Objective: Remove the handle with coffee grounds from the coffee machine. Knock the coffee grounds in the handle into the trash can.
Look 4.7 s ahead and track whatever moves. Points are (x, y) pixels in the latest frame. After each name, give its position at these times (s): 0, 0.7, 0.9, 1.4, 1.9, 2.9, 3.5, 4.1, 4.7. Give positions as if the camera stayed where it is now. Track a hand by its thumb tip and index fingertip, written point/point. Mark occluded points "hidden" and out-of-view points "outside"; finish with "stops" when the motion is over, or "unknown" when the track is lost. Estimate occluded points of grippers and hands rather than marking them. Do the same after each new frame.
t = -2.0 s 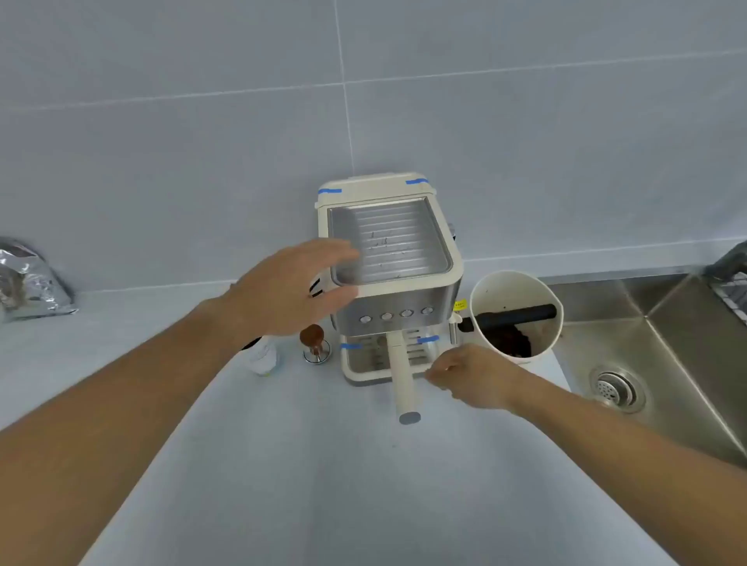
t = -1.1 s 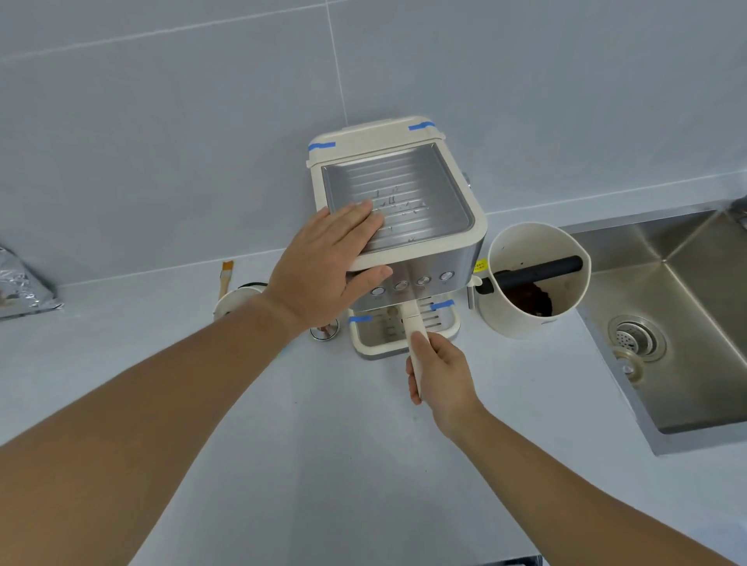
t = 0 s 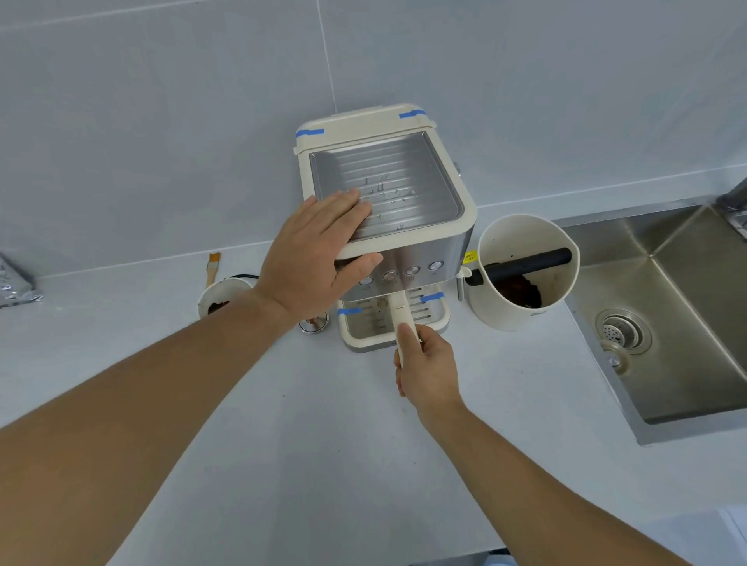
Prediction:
cream-handled portafilter: (403, 322) (342, 314) (337, 311) (341, 327) (387, 374) (574, 359) (639, 313) (637, 294) (611, 268)
left hand: (375, 252)/(360, 208) (372, 252)/(362, 207) (362, 250)/(364, 204) (359, 252)/(368, 198) (362, 252)/(369, 199) (411, 258)/(367, 212) (418, 257)/(368, 213) (507, 220)/(477, 172) (481, 221)/(467, 171)
right hand: (403, 324)/(391, 337) (316, 314)/(326, 312) (312, 308)/(325, 306) (307, 337)/(319, 335) (362, 399)/(368, 395) (567, 396)/(547, 389) (643, 328)/(610, 339) (637, 303)/(607, 314) (602, 292)/(596, 294)

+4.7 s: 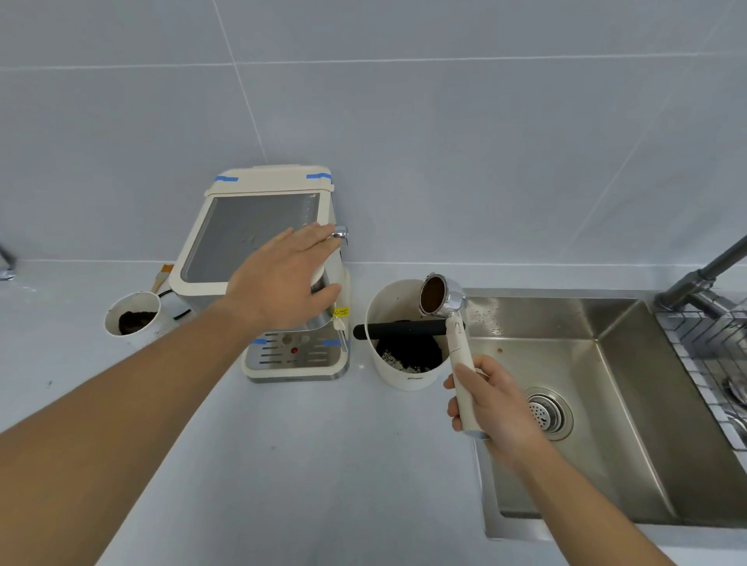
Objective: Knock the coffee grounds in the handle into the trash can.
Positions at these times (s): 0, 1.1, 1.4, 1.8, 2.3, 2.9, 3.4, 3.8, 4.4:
cream-handled portafilter: (459, 348) (431, 333) (433, 330) (432, 334) (443, 337) (442, 367) (506, 378) (616, 355) (721, 361)
left hand: (337, 282)/(337, 235) (339, 286)/(336, 241) (338, 285)/(335, 240) (339, 284)/(336, 239) (336, 288)/(337, 238) (335, 291)/(336, 244) (337, 287)/(344, 238) (347, 290)/(342, 227) (695, 355)/(668, 338)
right hand: (453, 370)/(450, 371) (433, 372)/(440, 353) (431, 370)/(439, 351) (430, 370)/(439, 353) (436, 358)/(434, 352) (440, 385)/(415, 374) (503, 397)/(492, 401) (616, 373)/(609, 383) (725, 384)/(710, 382)

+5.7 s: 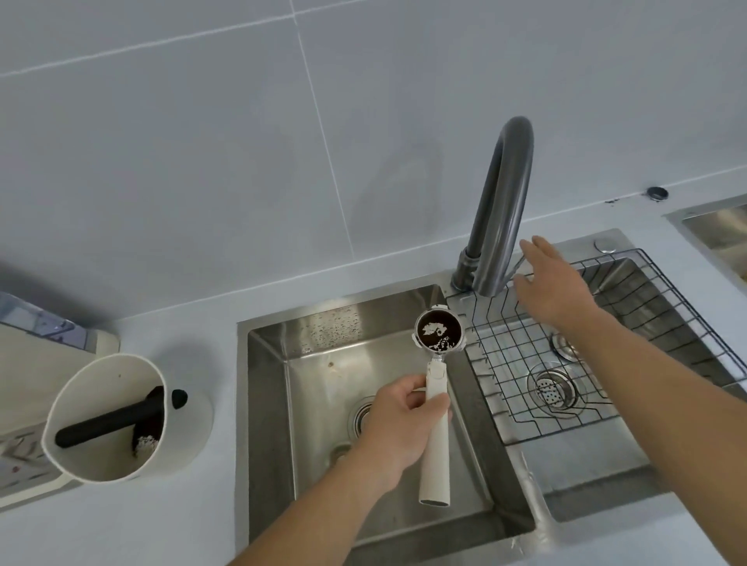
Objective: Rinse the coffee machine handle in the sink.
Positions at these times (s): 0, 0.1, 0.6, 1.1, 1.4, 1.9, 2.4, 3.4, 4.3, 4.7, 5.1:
cream-handled portafilter: (437, 397) (439, 395) (444, 404) (436, 406) (432, 399) (428, 400) (423, 405) (412, 405) (398, 419) (394, 412) (404, 402)
thin metal faucet lever: (515, 268) (514, 268) (510, 276) (506, 283) stops
left hand: (445, 400)/(447, 384) (449, 402)/(451, 386) (455, 408)/(461, 394) (445, 405)/(453, 396) (440, 400)/(449, 392) (437, 400)/(446, 392) (434, 402)/(443, 403) (423, 401)/(427, 393) (407, 413)/(413, 411) (402, 412)/(410, 399) (409, 401)/(421, 389)
right hand: (519, 275)/(524, 240) (518, 277)/(516, 240) (527, 288)/(522, 277) (524, 286)/(521, 274) (530, 290)/(523, 278) (530, 291)/(524, 280) (526, 296)/(521, 273) (526, 299)/(520, 269) (527, 300)/(521, 273) stops

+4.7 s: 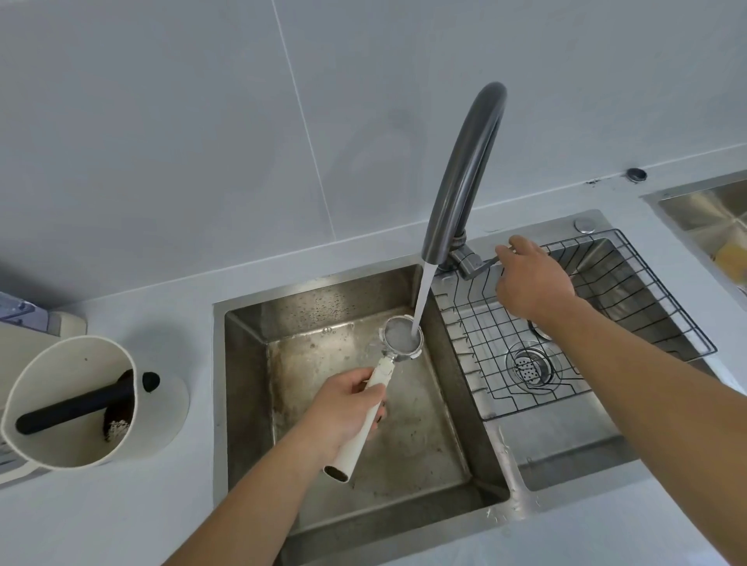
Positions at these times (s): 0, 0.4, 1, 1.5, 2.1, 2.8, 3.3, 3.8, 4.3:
cream-handled portafilter: (375, 391) (384, 381) (400, 381) (396, 402) (380, 393) (368, 397) (380, 397) (383, 388) (398, 384)
left hand: (382, 390)/(390, 377) (389, 379)/(402, 368) (408, 375)/(414, 373) (403, 397)/(410, 400) (388, 395)/(394, 390) (374, 396)/(379, 389) (384, 392)/(391, 397) (389, 384)/(399, 376) (401, 380)/(412, 368)
right hand: (507, 279)/(502, 254) (508, 280)/(503, 254) (506, 281)/(502, 251) (506, 282)/(501, 254) (506, 281)/(503, 252) (505, 282)/(499, 254) (508, 268)/(521, 233) (496, 271)/(500, 246) (494, 271)/(495, 243)

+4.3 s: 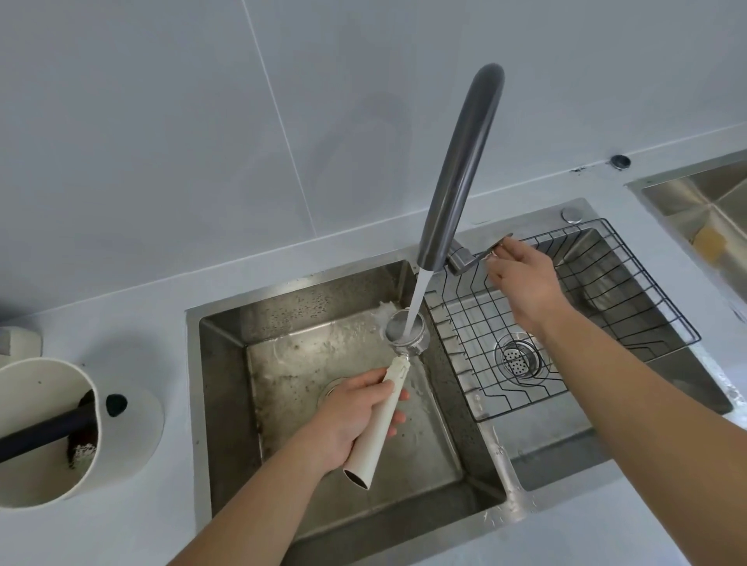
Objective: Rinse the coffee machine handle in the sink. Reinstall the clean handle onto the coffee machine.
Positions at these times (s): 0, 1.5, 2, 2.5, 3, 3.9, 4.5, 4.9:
cream-handled portafilter: (390, 391) (327, 376) (334, 400) (322, 431) (245, 473) outside outside outside
left hand: (393, 387)/(403, 374) (338, 384)/(338, 355) (342, 403)/(336, 376) (330, 421)/(324, 405) (257, 451)/(255, 431) outside outside outside
right hand: (485, 267)/(485, 238) (489, 267)/(478, 224) (472, 270)/(460, 256) (412, 367)/(406, 358) outside/(241, 532) outside outside outside

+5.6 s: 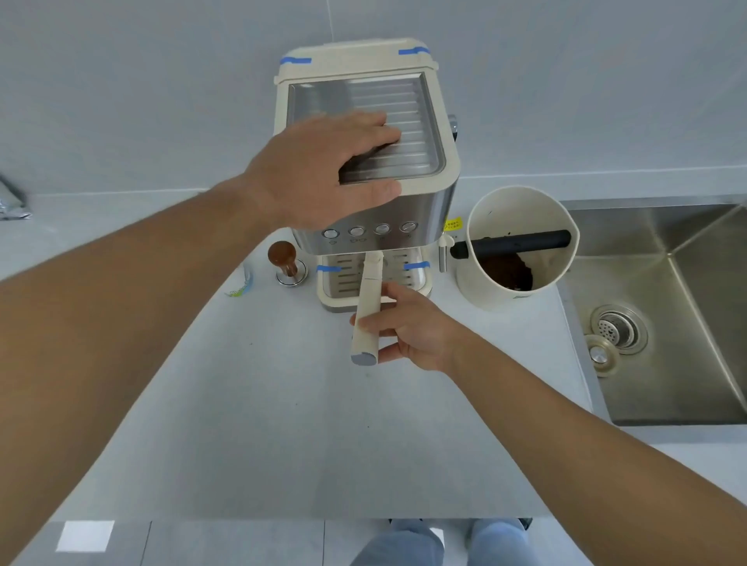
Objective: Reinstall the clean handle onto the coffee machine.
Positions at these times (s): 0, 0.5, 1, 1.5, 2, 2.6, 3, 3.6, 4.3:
cream-handled portafilter: (370, 287) (344, 278) (325, 274) (313, 268) (311, 271) (301, 265) (355, 279) (379, 278) (378, 280)
left hand: (396, 182)/(394, 130) (395, 181)/(393, 130) (382, 175)/(394, 132) stops
right hand: (358, 326)/(357, 294) (314, 311)/(330, 283) (293, 292)/(314, 268) (280, 278)/(302, 264) (277, 284)/(304, 263) (270, 275)/(296, 259) (333, 318)/(333, 277) (360, 325)/(356, 280) (369, 313)/(369, 293)

